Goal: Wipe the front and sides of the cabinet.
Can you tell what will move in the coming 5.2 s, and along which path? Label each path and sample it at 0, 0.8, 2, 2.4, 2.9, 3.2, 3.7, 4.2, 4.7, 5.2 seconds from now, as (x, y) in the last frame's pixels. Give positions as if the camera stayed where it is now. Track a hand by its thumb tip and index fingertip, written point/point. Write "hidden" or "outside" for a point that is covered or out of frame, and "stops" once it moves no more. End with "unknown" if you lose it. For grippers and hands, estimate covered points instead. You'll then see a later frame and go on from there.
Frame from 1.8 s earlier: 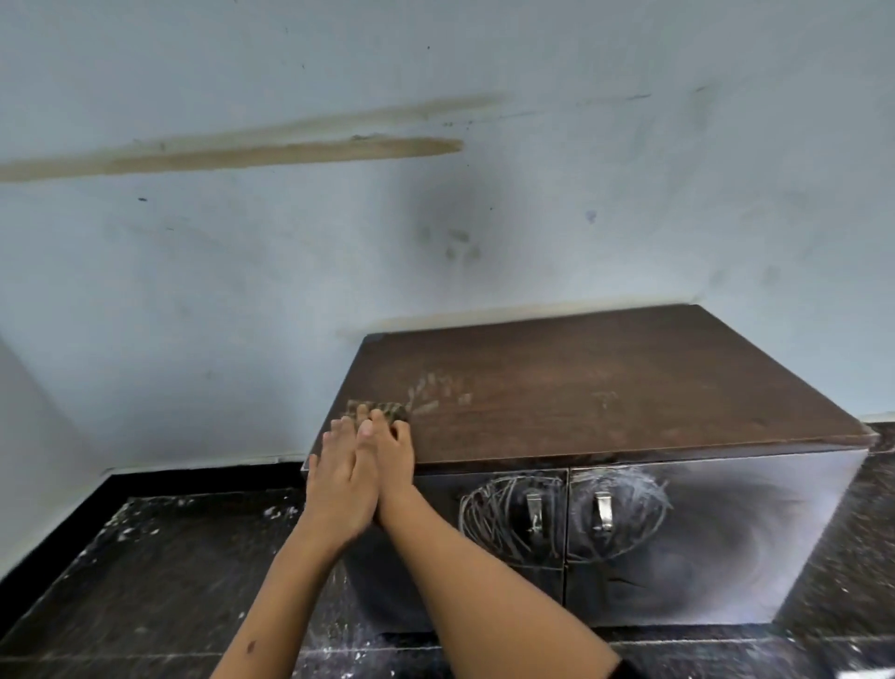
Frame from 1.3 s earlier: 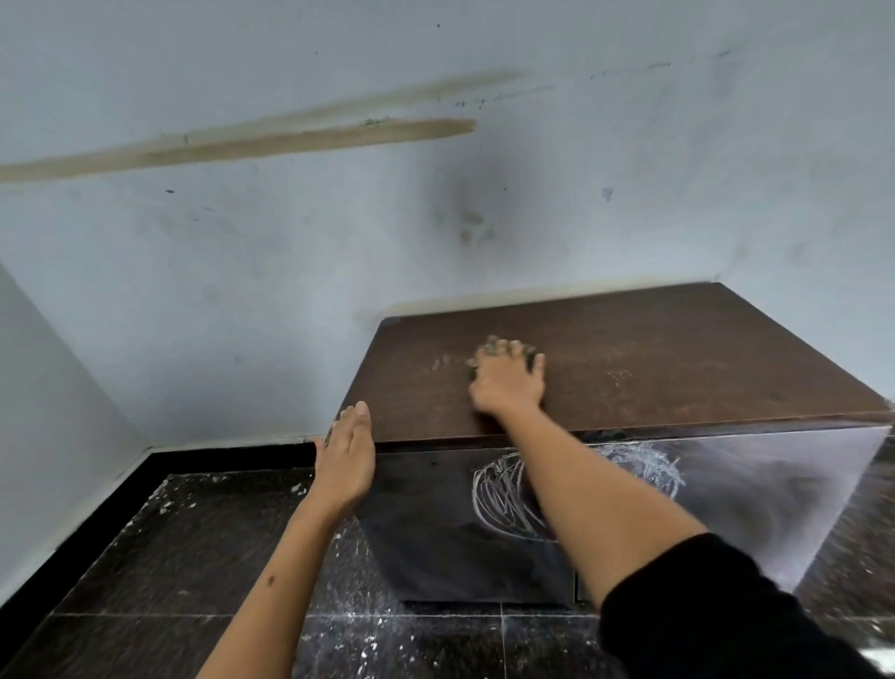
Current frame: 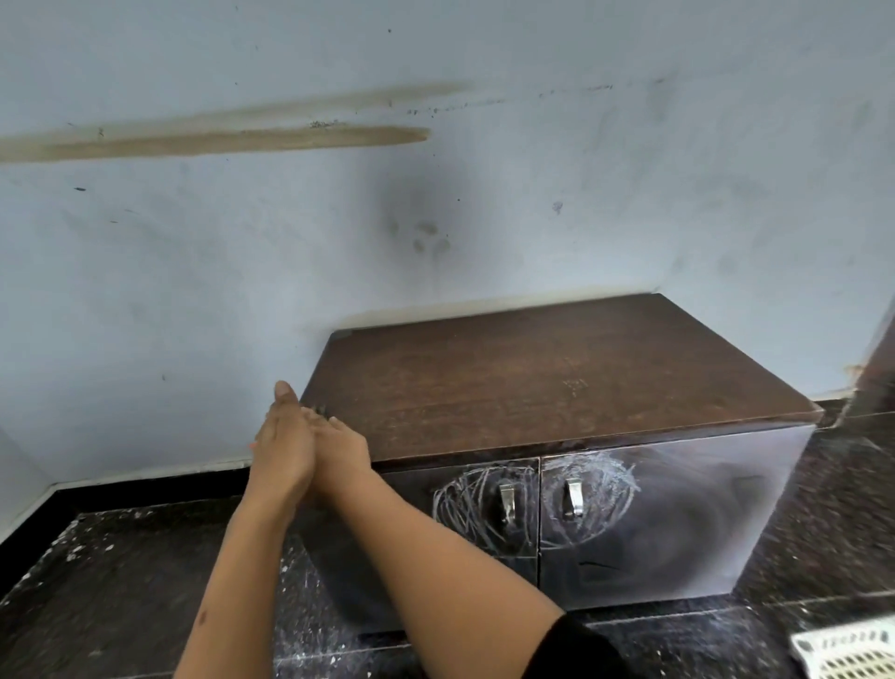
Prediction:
checked olive-brown cloth: (320, 413) (707, 388) (612, 425) (581, 433) (675, 421) (644, 427) (646, 426) (814, 407) (693, 423) (471, 440)
left hand: (284, 382)/(303, 398) (496, 449)/(465, 418) (510, 449)/(472, 401) (537, 455)/(497, 403) (552, 459)/(505, 407) (594, 465)/(547, 408) (600, 464)/(548, 413) (599, 465)/(550, 409) (532, 444)/(495, 402) (423, 455)/(397, 428)
right hand: (280, 454)/(278, 406) (695, 422)/(685, 385) (607, 457)/(601, 434) (569, 457)/(566, 449) (656, 443)/(653, 437) (637, 450)/(628, 445) (642, 457)/(630, 442) (800, 435)/(796, 419) (684, 448)/(675, 440) (457, 466)/(452, 464)

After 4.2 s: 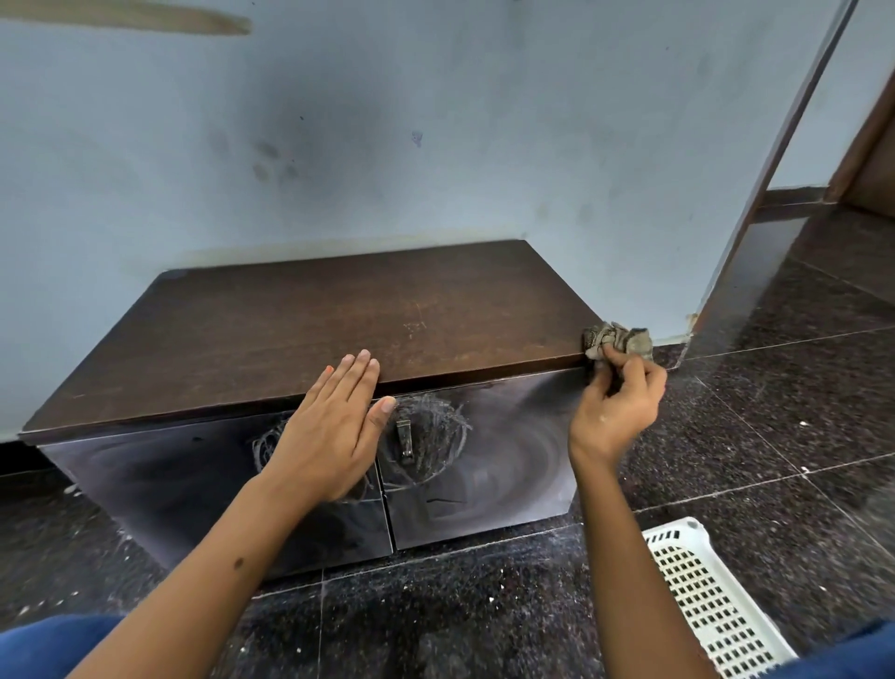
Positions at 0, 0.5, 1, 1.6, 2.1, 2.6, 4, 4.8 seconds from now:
checked olive-brown cloth: (617, 343) (510, 361) (281, 385) (243, 393) (275, 392) (50, 407) (364, 407) (440, 405)
left hand: (387, 402)/(373, 351) (329, 385)/(314, 344) (215, 403)/(198, 375) (99, 424)/(88, 401) (19, 433)/(8, 424) outside (313, 410)/(302, 358) (312, 411)/(302, 360)
right hand: (604, 369)/(602, 354) (500, 384)/(494, 378) (261, 413)/(260, 411) (225, 415)/(230, 417) (269, 419)/(259, 413) (22, 458)/(14, 456) (349, 439)/(348, 429) (433, 438)/(424, 415)

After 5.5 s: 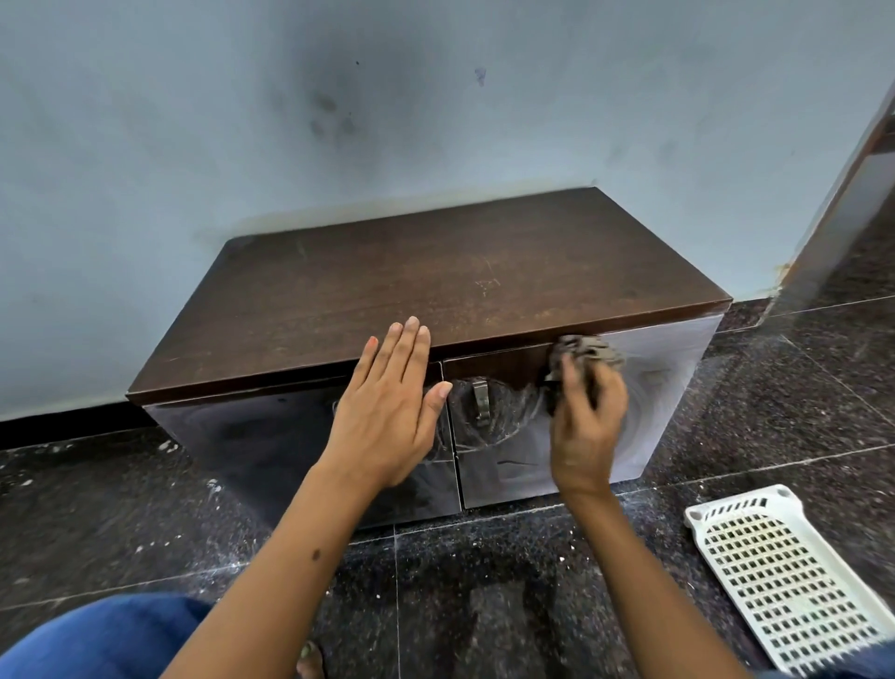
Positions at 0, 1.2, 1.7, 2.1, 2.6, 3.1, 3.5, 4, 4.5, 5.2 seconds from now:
checked olive-brown cloth: (582, 358) (522, 420) (491, 391) (458, 399) (450, 392) (448, 451) (445, 495) (521, 365) (527, 379) (638, 361)
left hand: (444, 380)/(421, 323) (439, 376)/(425, 321) (432, 363)/(427, 322) (426, 357)/(412, 316) (413, 361)/(408, 322) (416, 358)/(409, 321) (428, 362)/(409, 319) (456, 359)/(426, 299) (483, 354)/(455, 304) (476, 357)/(455, 308)
right hand: (568, 377)/(570, 354) (507, 444)/(502, 414) (476, 423)/(473, 396) (448, 427)/(452, 390) (436, 426)/(442, 384) (456, 509)/(441, 448) (460, 479)/(452, 469) (514, 404)/(508, 355) (511, 419)/(515, 367) (620, 382)/(652, 343)

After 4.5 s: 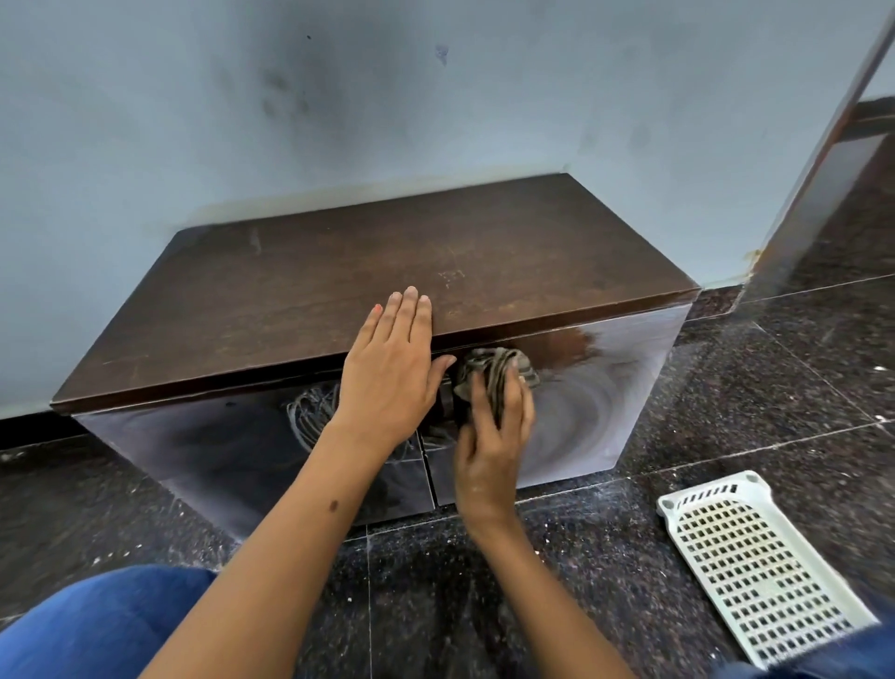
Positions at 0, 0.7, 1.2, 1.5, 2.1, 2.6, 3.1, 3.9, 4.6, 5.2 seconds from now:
checked olive-brown cloth: (494, 375) (607, 354) (623, 351) (576, 363) (631, 358) (636, 354) (570, 393) (481, 413) (454, 447) (402, 421)
left hand: (446, 350)/(416, 298) (440, 353)/(417, 302) (440, 355)/(417, 305) (441, 354)/(417, 305) (440, 354)/(416, 305) (440, 354)/(416, 304) (439, 353)/(421, 298) (435, 350)/(428, 287) (420, 364)/(404, 311) (409, 343)/(410, 288)
right hand: (478, 416)/(481, 363) (589, 375)/(621, 335) (613, 365)/(646, 331) (558, 392)/(590, 349) (621, 356)/(653, 333) (631, 353)/(669, 331) (558, 398)/(599, 369) (459, 436)/(497, 394) (446, 455)/(478, 422) (380, 448)/(404, 396)

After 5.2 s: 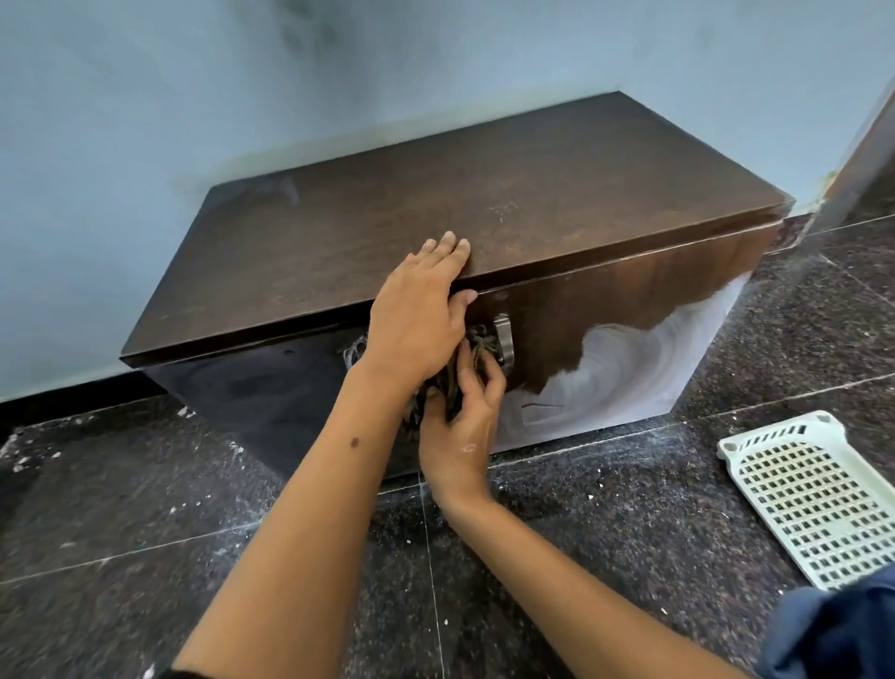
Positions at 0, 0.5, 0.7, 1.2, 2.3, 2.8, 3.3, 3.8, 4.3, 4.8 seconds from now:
checked olive-brown cloth: (459, 364) (464, 368) (466, 371) (467, 348) (482, 392) (475, 398) (501, 390) (527, 375) (548, 362) (583, 345)
left hand: (464, 281)/(462, 222) (458, 280)/(462, 222) (459, 283)/(461, 225) (461, 286)/(464, 226) (460, 288)/(462, 230) (464, 298)/(460, 235) (491, 287)/(461, 226) (505, 300)/(479, 226) (520, 296)/(501, 223) (520, 306)/(505, 230)
right hand: (438, 393)/(459, 339) (468, 409)/(472, 354) (474, 411)/(471, 357) (447, 399)/(454, 341) (467, 421)/(494, 385) (475, 410)/(493, 389) (496, 400)/(522, 381) (513, 389)/(544, 366) (531, 377)/(574, 349) (557, 349)/(602, 333)

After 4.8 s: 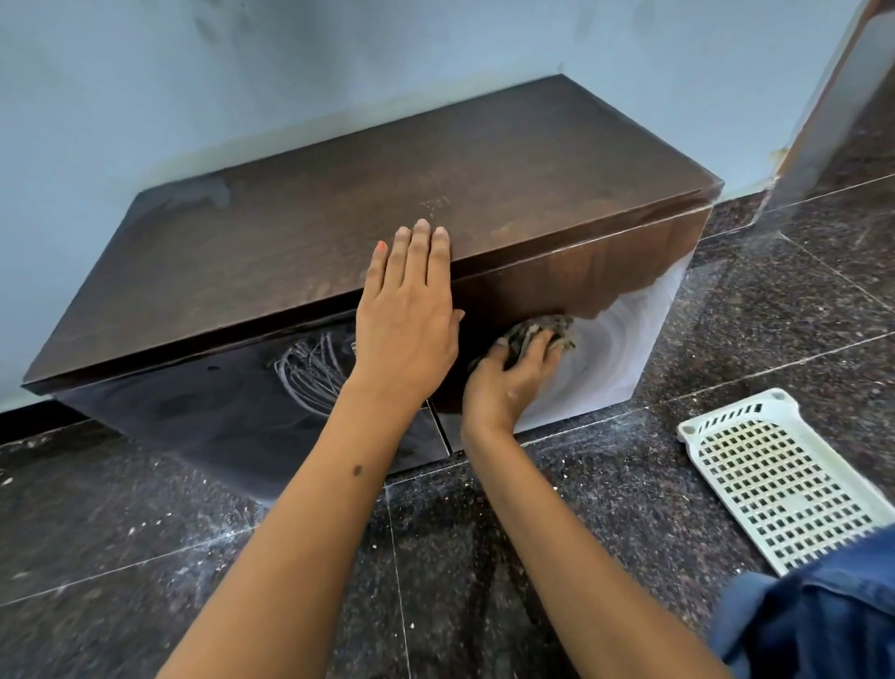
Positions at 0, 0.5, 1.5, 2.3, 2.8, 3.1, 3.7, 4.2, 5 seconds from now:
checked olive-brown cloth: (529, 340) (541, 331) (582, 319) (599, 336) (594, 342) (604, 325) (629, 326) (634, 326) (645, 283)
left hand: (454, 305)/(433, 227) (475, 284)/(449, 205) (493, 287)/(485, 208) (496, 283)/(488, 204) (497, 283)/(490, 204) (497, 284)/(491, 204) (497, 281)/(490, 204) (490, 294)/(484, 217) (488, 294)/(482, 218)
right hand: (503, 346)/(548, 326) (513, 349)/(557, 320) (551, 339)/(603, 305) (581, 349)/(625, 325) (578, 354)/(623, 324) (582, 345)/(628, 305) (615, 338)/(659, 302) (636, 328)/(682, 297) (600, 324)/(661, 273)

